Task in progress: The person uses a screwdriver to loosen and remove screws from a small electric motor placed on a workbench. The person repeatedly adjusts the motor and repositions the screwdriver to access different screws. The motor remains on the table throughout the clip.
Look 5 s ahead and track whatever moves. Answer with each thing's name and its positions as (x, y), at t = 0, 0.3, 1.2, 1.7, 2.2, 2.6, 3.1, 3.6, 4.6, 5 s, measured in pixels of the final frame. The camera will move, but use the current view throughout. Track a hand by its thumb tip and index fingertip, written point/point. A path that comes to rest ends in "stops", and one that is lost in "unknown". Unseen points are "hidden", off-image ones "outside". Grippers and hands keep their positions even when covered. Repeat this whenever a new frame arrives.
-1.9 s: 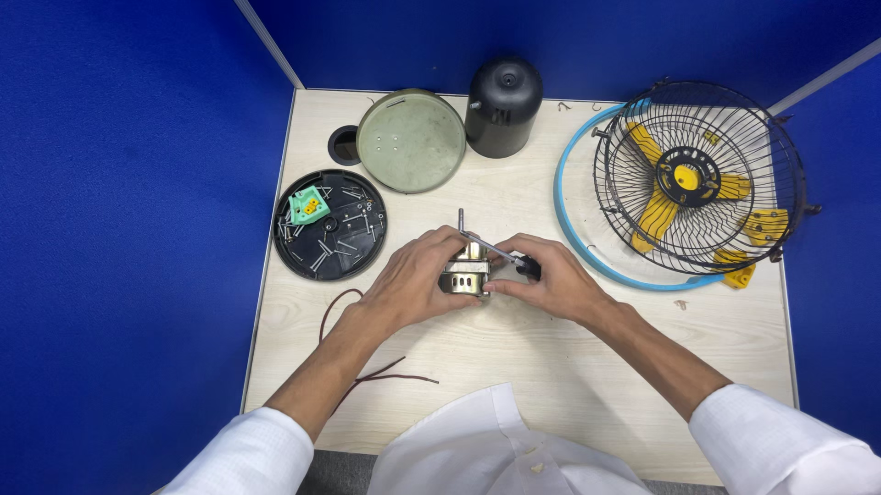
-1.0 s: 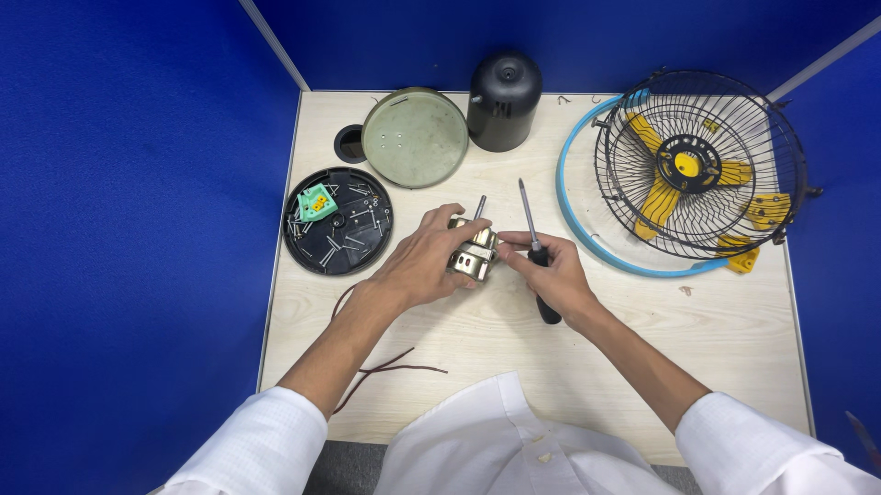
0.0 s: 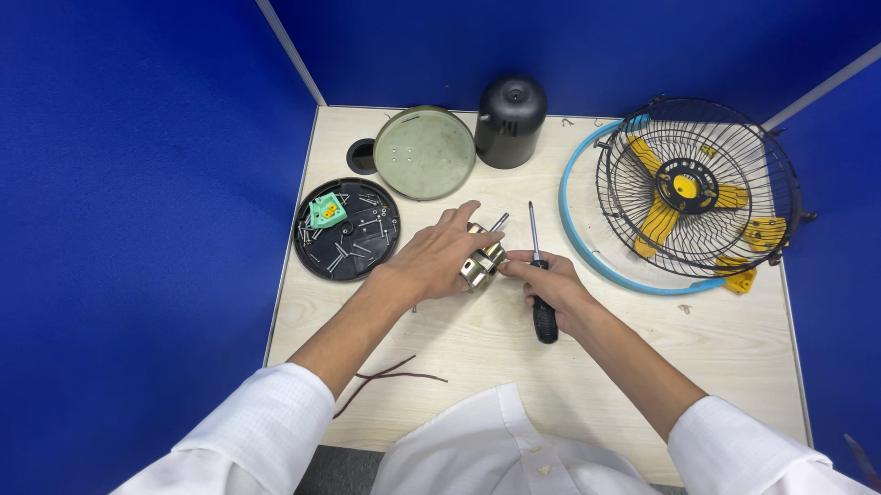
small metal electric motor: (480, 261) (426, 290) stops
black-handled screwdriver: (540, 272) (550, 269) (539, 255) (531, 252) (497, 254) (492, 250) (418, 229) (425, 296) (447, 235) (452, 248)
left hand: (470, 287)/(500, 236) (515, 283)/(500, 212) (516, 238)/(511, 231) (497, 231)/(510, 236) (490, 227)/(508, 228) (502, 221)/(515, 223) (438, 236)/(417, 205) (434, 263)/(443, 272) (461, 210)/(461, 223) (479, 230)/(478, 232)
right hand: (502, 268)/(507, 264) (522, 255)/(517, 254) (523, 227)/(509, 220) (536, 205)/(501, 230) (497, 226)/(492, 221) (504, 224)/(501, 213) (529, 206)/(526, 221) (494, 231)/(496, 242) (541, 226)/(534, 223) (528, 232)/(524, 230)

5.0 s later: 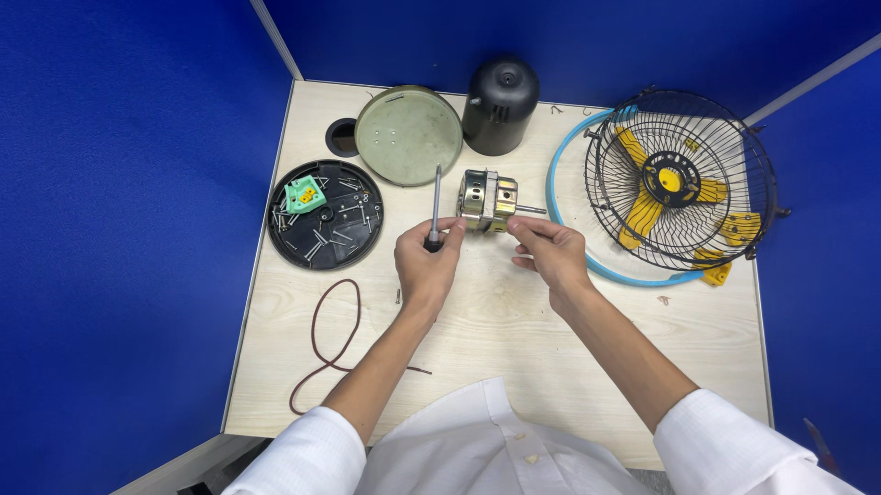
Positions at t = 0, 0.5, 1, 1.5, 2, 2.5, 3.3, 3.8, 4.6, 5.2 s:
black-handled screwdriver: (434, 241) (411, 247) (402, 230) (404, 227) (403, 229) (401, 226) (394, 222) (402, 223) (421, 235) (474, 182)
left hand: (462, 222)/(461, 224) (437, 238)/(435, 236) (432, 229)/(430, 226) (433, 232)/(434, 225) (433, 230)/(432, 228) (432, 232)/(433, 225) (424, 225)/(423, 218) (432, 227)/(431, 221) (446, 220)/(440, 226) (505, 205)/(497, 181)
right hand: (512, 225)/(508, 222) (506, 225)/(506, 222) (506, 226)/(512, 221) (501, 226)/(507, 221) (502, 227)/(507, 217) (504, 231)/(511, 210) (504, 230)/(509, 204) (504, 230)/(509, 204) (493, 231)/(502, 230) (511, 237)/(515, 236)

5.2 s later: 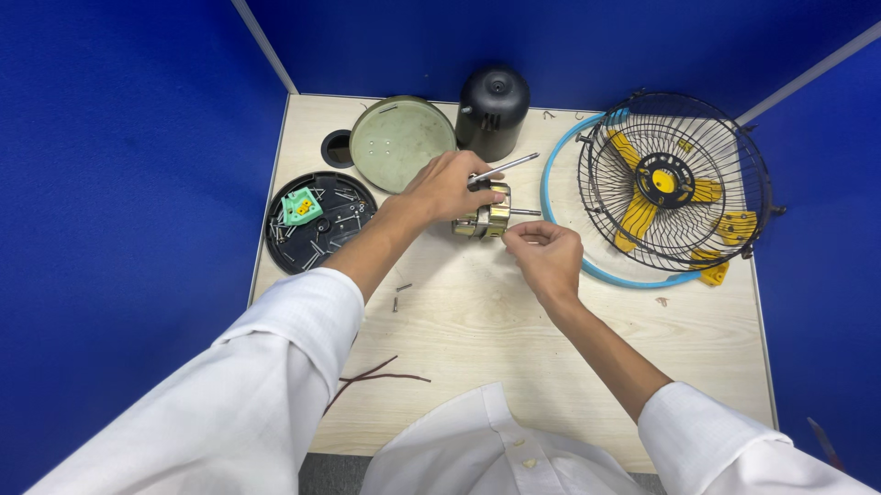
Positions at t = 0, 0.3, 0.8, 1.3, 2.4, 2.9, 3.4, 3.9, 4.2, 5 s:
small metal electric motor: (483, 212) (484, 212) (474, 225) (472, 225) (473, 228) (475, 227) (474, 231) (473, 234) stops
black-handled screwdriver: (468, 180) (454, 184) (429, 227) (428, 228) (419, 201) (424, 201) (420, 212) (420, 214) (422, 214) (411, 232)
left hand: (499, 201)/(492, 179) (498, 199)/(471, 182) (463, 209)/(450, 230) (461, 214)/(453, 234) (458, 195)/(444, 204) (460, 193)/(449, 205) (460, 204)/(445, 210) (461, 207)/(444, 213) (463, 204)/(445, 213) (458, 215)/(458, 218)
right hand: (506, 233)/(510, 233) (508, 238)/(509, 238) (515, 217)/(511, 218) (503, 202)/(498, 202) (484, 204)/(487, 201) (482, 204)/(487, 202) (482, 204)/(484, 204) (483, 210)/(489, 211) stops

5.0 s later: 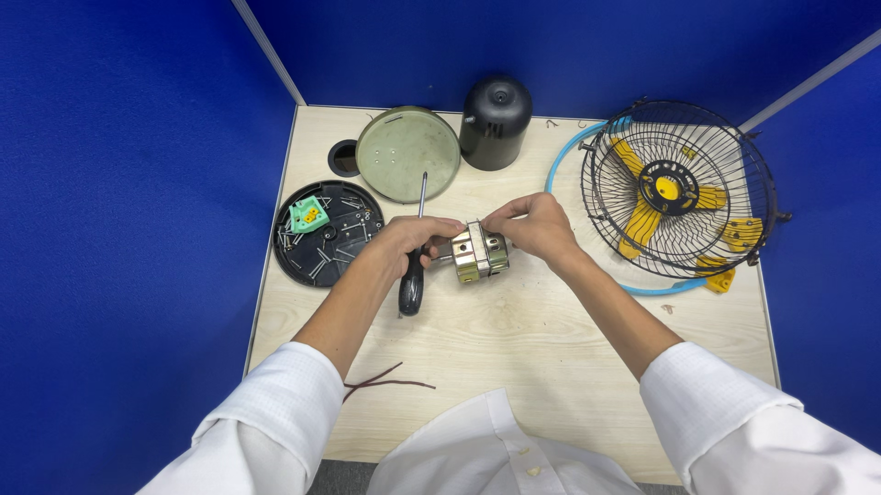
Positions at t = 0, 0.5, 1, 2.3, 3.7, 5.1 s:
black-handled screwdriver: (416, 245) (417, 238) (417, 240) (414, 227) (505, 187) (506, 214)
left hand: (461, 228)/(462, 231) (461, 226)/(462, 231) (461, 227)/(458, 234) (425, 191)/(445, 207) (463, 194)/(457, 192) (452, 225)/(449, 227)
right hand: (487, 226)/(492, 227) (487, 226)/(488, 226) (485, 226)/(489, 227) (497, 221)/(498, 221) (497, 207)/(500, 215) (497, 232)/(508, 230)

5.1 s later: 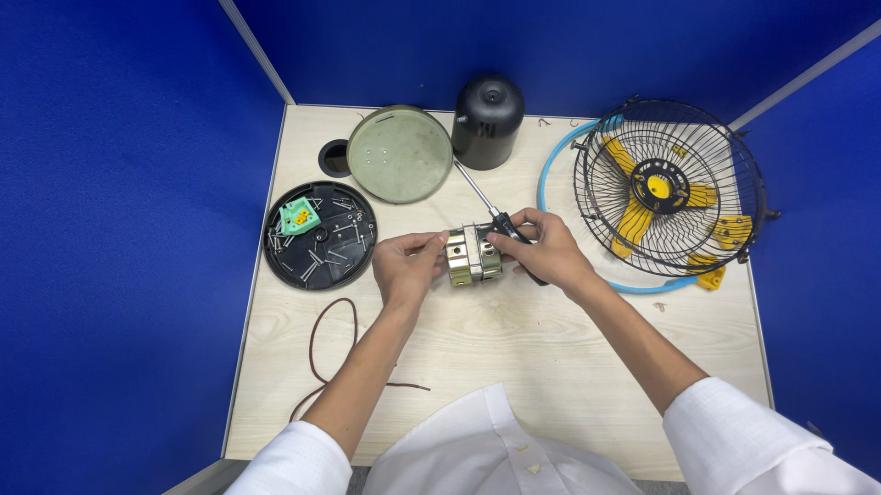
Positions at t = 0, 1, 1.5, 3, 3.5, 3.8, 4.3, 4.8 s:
small metal electric motor: (472, 256) (480, 274) stops
black-handled screwdriver: (500, 221) (556, 243) (568, 256) (562, 254) (560, 254) (560, 255) (566, 261) (564, 261)
left hand: (446, 235)/(443, 237) (458, 243)/(455, 242) (464, 243)/(451, 252) (461, 244)/(452, 254) (461, 247)/(457, 253) (461, 250)/(451, 244) (469, 240)/(462, 239) (474, 237)/(458, 249)
right hand: (492, 240)/(503, 237) (543, 255)/(560, 253) (564, 269)/(582, 265) (564, 277)/(576, 259) (564, 277)/(573, 257) (564, 278)/(576, 260) (570, 283)/(581, 268) (569, 284)/(581, 269)

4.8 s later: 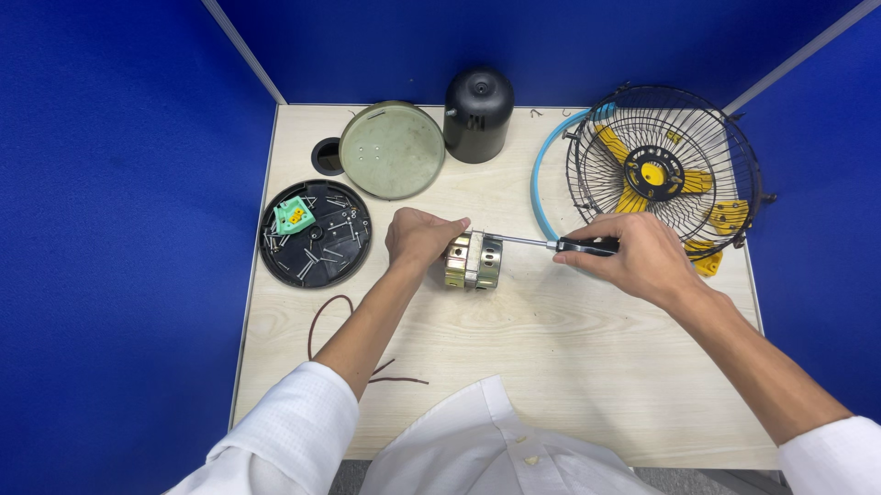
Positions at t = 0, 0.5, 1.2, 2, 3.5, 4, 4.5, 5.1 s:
left hand: (468, 224)/(452, 238) (466, 233)/(454, 240) (459, 236)/(453, 243) (457, 240)/(455, 241) (457, 238)/(446, 246) (453, 233)/(448, 244) (455, 239)/(453, 243) (454, 241)/(454, 243)

